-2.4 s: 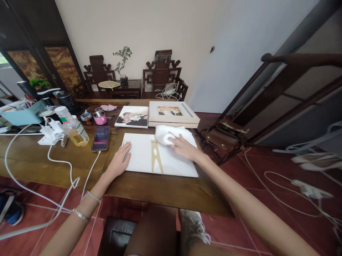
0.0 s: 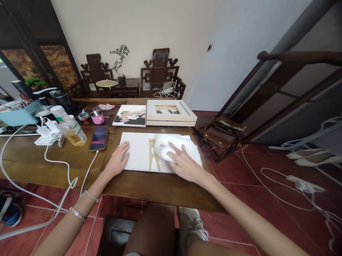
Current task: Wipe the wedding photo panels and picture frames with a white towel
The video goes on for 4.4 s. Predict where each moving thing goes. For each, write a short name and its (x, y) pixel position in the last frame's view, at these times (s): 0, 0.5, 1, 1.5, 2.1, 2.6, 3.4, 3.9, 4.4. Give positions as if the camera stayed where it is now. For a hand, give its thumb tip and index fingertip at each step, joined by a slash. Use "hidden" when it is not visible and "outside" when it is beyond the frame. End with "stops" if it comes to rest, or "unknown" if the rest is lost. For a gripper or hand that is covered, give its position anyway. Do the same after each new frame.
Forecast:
white towel: (175, 149) (164, 162) (161, 136) (157, 158) (139, 153) (149, 134) (184, 155) (176, 138) (184, 164)
left hand: (129, 153)/(132, 145) (130, 153)/(133, 145) (130, 153)/(132, 145) (128, 152)/(130, 143) (123, 145)/(126, 137) (129, 152)/(131, 144) stops
right hand: (175, 166)/(166, 164) (160, 182)/(151, 178) (151, 148)/(146, 145) (158, 181)/(148, 180) (133, 173)/(127, 168) (141, 143)/(137, 142) (185, 174)/(177, 175) (172, 149)/(166, 148) (189, 184)/(180, 186)

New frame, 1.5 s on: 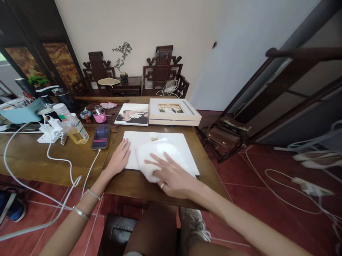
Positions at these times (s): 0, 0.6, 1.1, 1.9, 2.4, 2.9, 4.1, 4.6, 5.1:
white towel: (160, 158) (142, 152) (152, 133) (188, 155) (179, 137) (188, 163) (163, 138) (150, 155) (139, 132)
left hand: (130, 151)/(132, 142) (125, 144)/(128, 136) (132, 151)/(134, 143) (131, 151)/(133, 143) (131, 152)/(133, 143) (131, 152)/(134, 143) (130, 151)/(134, 143) (129, 147)/(132, 141) (131, 151)/(133, 144)
right hand: (161, 181)/(151, 180) (135, 172)/(129, 167) (144, 142)/(139, 141) (189, 174)/(181, 175) (175, 148)/(168, 147) (192, 184)/(183, 186) (150, 146)/(146, 143) (146, 172)/(142, 171) (131, 138)/(127, 138)

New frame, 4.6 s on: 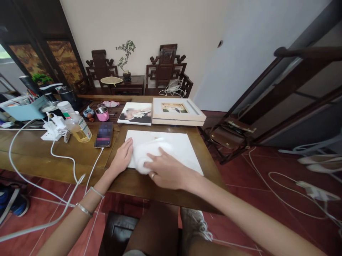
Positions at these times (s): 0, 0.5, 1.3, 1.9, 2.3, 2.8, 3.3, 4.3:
white towel: (153, 155) (141, 132) (192, 159) (162, 148) (193, 149) (172, 156) (225, 188) (181, 150)
dark wedding photo panel with white back: (160, 151) (160, 151) (160, 151) (160, 151) (160, 151) (153, 155) (204, 131) (131, 160)
left hand: (132, 147)/(134, 140) (133, 150)/(135, 143) (133, 150)/(135, 143) (130, 149)/(129, 141) (128, 148)/(126, 144) (121, 153)/(109, 139) (140, 182)/(130, 163) (120, 182)/(115, 168)
right hand: (150, 171)/(145, 171) (134, 137)/(130, 137) (199, 177)/(190, 173) (166, 162)/(158, 164) (193, 162)/(183, 157) (166, 184)/(170, 183) (212, 149)/(209, 142) (186, 170)/(176, 170)

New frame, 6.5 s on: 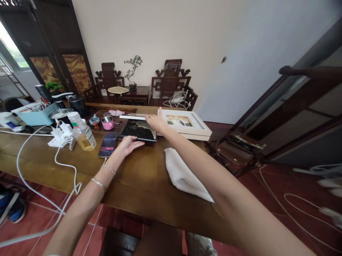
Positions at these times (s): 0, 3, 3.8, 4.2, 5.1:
white towel: (184, 176) (184, 176) (184, 176) (181, 168) (186, 169)
wooden picture frame with golden arch wedding photo: (180, 121) (184, 116) (139, 126) (126, 153) (129, 162)
left hand: (136, 138)/(136, 134) (162, 121)/(157, 119) (102, 132)/(101, 132) (93, 161)/(91, 157) (97, 166)/(95, 165)

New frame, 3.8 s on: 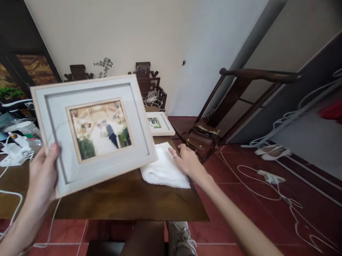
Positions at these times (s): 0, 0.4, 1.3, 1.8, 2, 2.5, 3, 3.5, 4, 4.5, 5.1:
white towel: (164, 168) (157, 164) (161, 164) (163, 162) (165, 157) (197, 129) (160, 137) (159, 145) (160, 146) (167, 168) (172, 179)
wooden picture frame with golden arch wedding photo: (98, 132) (89, 161) (95, 170) (93, 175) (99, 181) (131, 180) (134, 170) (138, 168) stops
left hand: (59, 143)/(62, 143) (53, 177)/(51, 173) (60, 181)/(59, 180) (58, 183)/(60, 185) (66, 184)/(68, 184) (106, 172)/(108, 177) (109, 167)/(109, 161) (113, 173)/(125, 162) (114, 167)/(121, 156) (118, 165)/(123, 154) (116, 166)/(124, 153)
right hand: (171, 147)/(175, 149) (166, 156)/(173, 149) (170, 152)/(169, 142) (159, 185)/(153, 181) (170, 168)/(162, 164) (196, 157)/(189, 157) (166, 157)/(152, 148) (164, 159)/(148, 154) (162, 160)/(148, 155) (174, 191)/(153, 183) (174, 202)/(152, 196)

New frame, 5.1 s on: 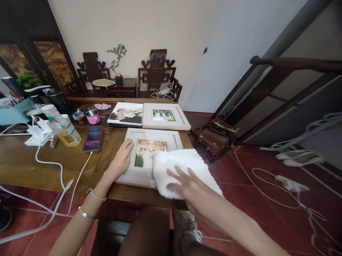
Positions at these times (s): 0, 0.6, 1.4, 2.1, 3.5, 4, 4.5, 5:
white towel: (182, 171) (174, 141) (171, 138) (174, 133) (194, 168) (142, 131) (183, 139) (183, 147)
right hand: (186, 192)/(163, 184) (173, 156)/(158, 148) (172, 153)/(157, 145) (170, 146)/(159, 138) (199, 191)/(175, 184) (145, 141)/(133, 137) (189, 152)/(171, 149) (187, 163)/(168, 153)

